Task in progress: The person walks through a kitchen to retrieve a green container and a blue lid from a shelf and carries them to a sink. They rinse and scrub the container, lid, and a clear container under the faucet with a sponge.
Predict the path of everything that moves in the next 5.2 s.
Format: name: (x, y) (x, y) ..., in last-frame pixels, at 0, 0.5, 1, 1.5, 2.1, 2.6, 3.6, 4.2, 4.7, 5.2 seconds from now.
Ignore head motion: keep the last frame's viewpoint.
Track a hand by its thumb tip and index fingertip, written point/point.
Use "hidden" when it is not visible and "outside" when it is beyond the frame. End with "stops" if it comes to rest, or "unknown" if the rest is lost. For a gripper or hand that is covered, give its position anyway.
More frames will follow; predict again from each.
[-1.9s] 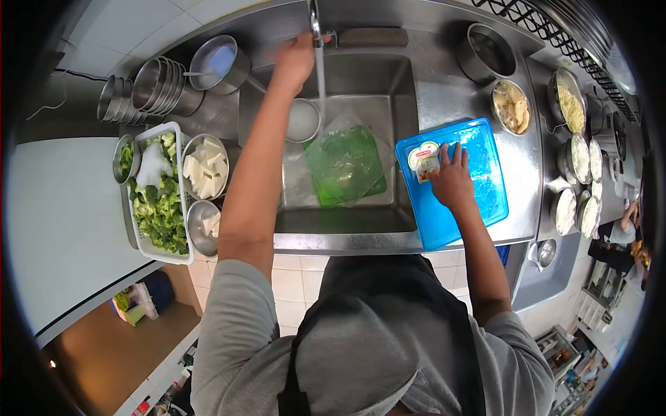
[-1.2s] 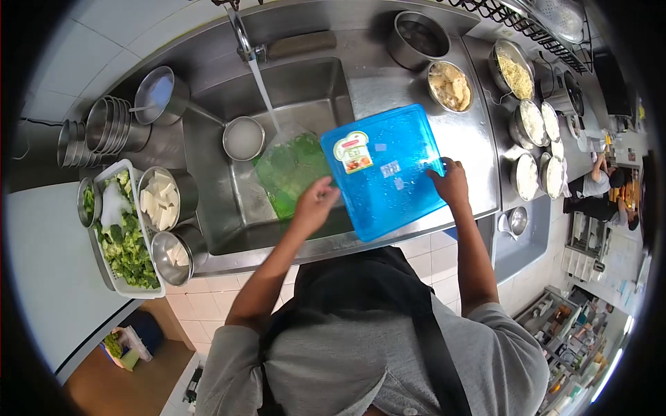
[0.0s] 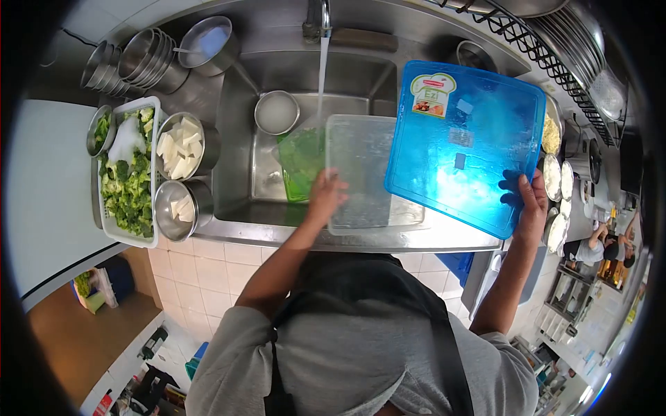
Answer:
blue plastic lid: (465, 146) (428, 143) (438, 164) (453, 172) (454, 159) (398, 109) (323, 97) (339, 88) stops
clear plastic container: (366, 172) (310, 145) (328, 148) (323, 159) (329, 138) (288, 156) (287, 157) (252, 152) (265, 148) (293, 157)
blue and green sponge: (211, 42) (211, 42) (211, 42) (211, 42) (211, 42) (211, 42) (211, 42) (213, 40) (284, 152) (314, 203)
left hand: (336, 177)/(335, 170) (272, 149)/(270, 140) (298, 133)/(300, 130) (288, 159)/(289, 156) (292, 146)/(293, 139) (270, 162)/(274, 144) (275, 165)/(260, 150) (255, 184)/(236, 166) (255, 159)/(239, 150) (265, 154)/(255, 150)
right hand: (523, 174)/(520, 169) (481, 164)/(479, 156) (485, 186)/(485, 175) (493, 193)/(493, 182) (485, 180)/(485, 168) (419, 132)/(424, 117) (271, 99)/(275, 78) (212, 54)/(213, 40) (289, 156)/(279, 143) (322, 210)/(315, 198)

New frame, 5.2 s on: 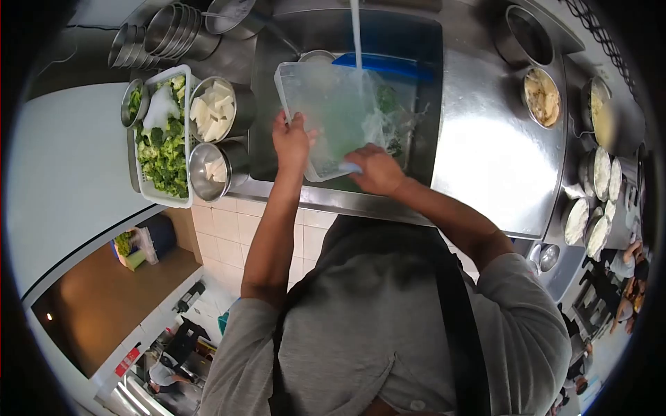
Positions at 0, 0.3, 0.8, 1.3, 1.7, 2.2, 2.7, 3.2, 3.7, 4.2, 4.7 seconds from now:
clear plastic container: (329, 118) (341, 108) (338, 113) (329, 103) (331, 117) (343, 136) (325, 136) (339, 151) (341, 149) (320, 151) (383, 117)
blue and green sponge: (351, 166) (380, 159) (343, 165) (359, 158) (338, 175) (375, 123) (348, 151) (310, 127) (364, 85) (386, 113) (440, 94)
left hand: (298, 114)/(290, 110) (301, 88)/(301, 89) (319, 120)/(316, 119) (320, 127)/(328, 124) (307, 131)/(296, 120) (313, 145)/(294, 116) (295, 143)/(277, 125) (306, 161)/(288, 134) (311, 170)/(290, 135) (274, 177)/(254, 146) (357, 139)/(339, 114)
right hand: (359, 174)/(352, 160) (385, 166)/(381, 154) (356, 170)/(348, 159) (361, 169)/(357, 159) (349, 182)/(341, 172) (379, 134)/(374, 126) (348, 159)/(347, 139) (314, 131)/(308, 118) (356, 86)/(364, 82) (384, 108)/(383, 101) (420, 109)/(426, 88)

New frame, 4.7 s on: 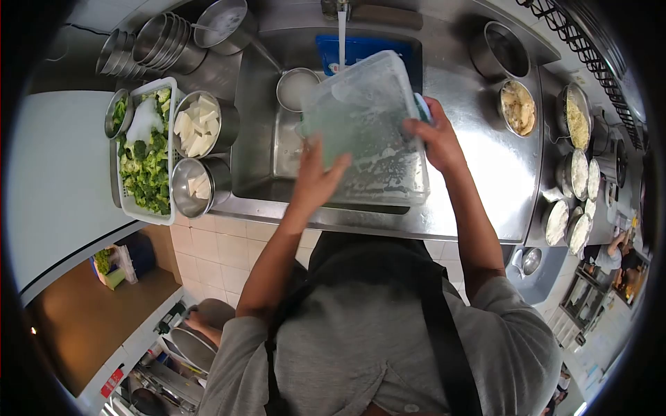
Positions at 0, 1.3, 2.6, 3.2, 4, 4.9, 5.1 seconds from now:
clear plastic container: (366, 133) (312, 133) (348, 135) (343, 138) (358, 146) (305, 133) (273, 122)
blue and green sponge: (421, 109) (338, 163) (454, 128) (382, 125) (411, 147) (386, 152) (391, 156)
left hand: (341, 155)/(323, 131) (313, 144)/(305, 143) (294, 131)/(276, 127) (288, 103)/(285, 106) (328, 153)/(296, 110) (275, 150)/(261, 142) (271, 137)/(256, 147)
right hand: (402, 124)/(407, 104) (337, 161)/(342, 135) (446, 122)/(424, 85) (374, 138)/(356, 115) (373, 134)/(359, 135) (379, 135)/(375, 136) (385, 141)/(382, 142)

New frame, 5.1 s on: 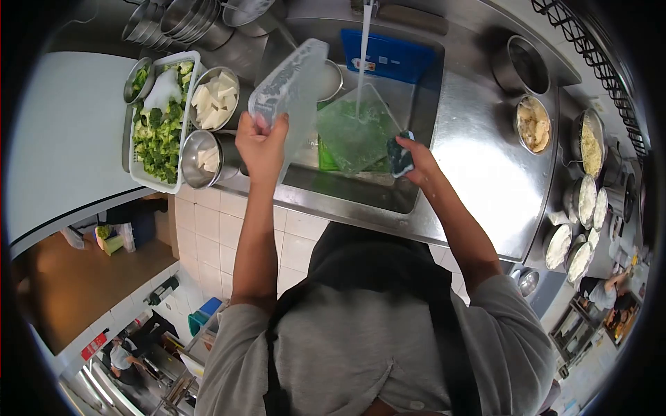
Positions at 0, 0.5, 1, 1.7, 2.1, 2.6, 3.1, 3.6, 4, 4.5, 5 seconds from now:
clear plastic container: (359, 129) (359, 129) (359, 129) (360, 128) (360, 129) (358, 118) (330, 117) (338, 126) (344, 106) (332, 117) (328, 126)
blue and green sponge: (402, 154) (397, 164) (391, 177) (386, 176) (376, 176) (381, 158) (351, 167) (370, 172) (348, 168) (361, 160) (367, 164)
left hand: (285, 116)/(269, 124) (288, 115)/(289, 90) (330, 122)/(305, 108) (330, 141)/(330, 143) (334, 149)/(333, 148) (332, 124)/(325, 123) (290, 105)/(290, 109) (297, 101)/(296, 103) (330, 135)/(336, 134) (298, 132)/(301, 131) (292, 130)/(295, 130)
right hand: (398, 138)/(394, 139) (393, 147)/(391, 148) (393, 160)/(388, 163) (399, 163)/(387, 162) (378, 171)/(377, 163) (379, 169)/(383, 149) (361, 175)/(349, 162) (371, 181)/(364, 168) (355, 177)/(351, 165) (365, 167)/(356, 156) (375, 172)/(367, 162)

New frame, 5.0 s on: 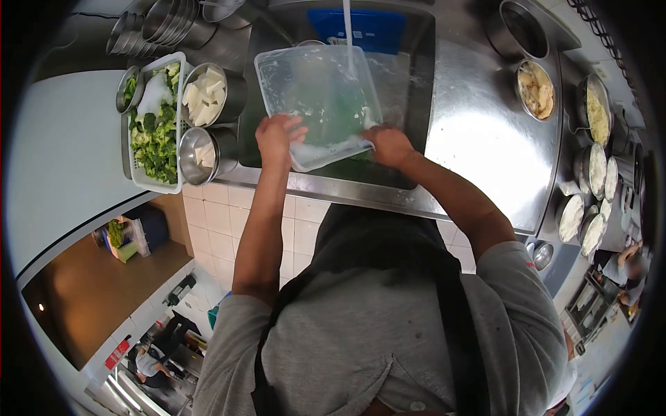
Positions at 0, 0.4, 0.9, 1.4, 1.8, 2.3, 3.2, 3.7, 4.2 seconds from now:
clear plastic container: (317, 106) (321, 92) (309, 100) (321, 101) (312, 97) (305, 101) (361, 111) (406, 131) (417, 149)
blue and green sponge: (366, 142) (345, 149) (343, 140) (336, 98) (314, 83) (381, 22) (410, 56) (390, 65) (397, 85)
left hand: (283, 115)/(287, 115) (291, 114)/(310, 114) (288, 120)/(284, 112) (300, 118)/(283, 100) (294, 118)/(278, 90) (289, 129)/(264, 96) (341, 146)/(323, 97) (366, 148)/(373, 96) (373, 161)/(382, 111)
right hand: (375, 150)/(366, 140) (352, 155)/(346, 145) (346, 146)/(345, 142) (332, 108)/(333, 99) (316, 90)/(315, 79) (367, 17)/(372, 9) (414, 40)/(404, 42) (380, 67)/(394, 61) (387, 99)/(395, 74)

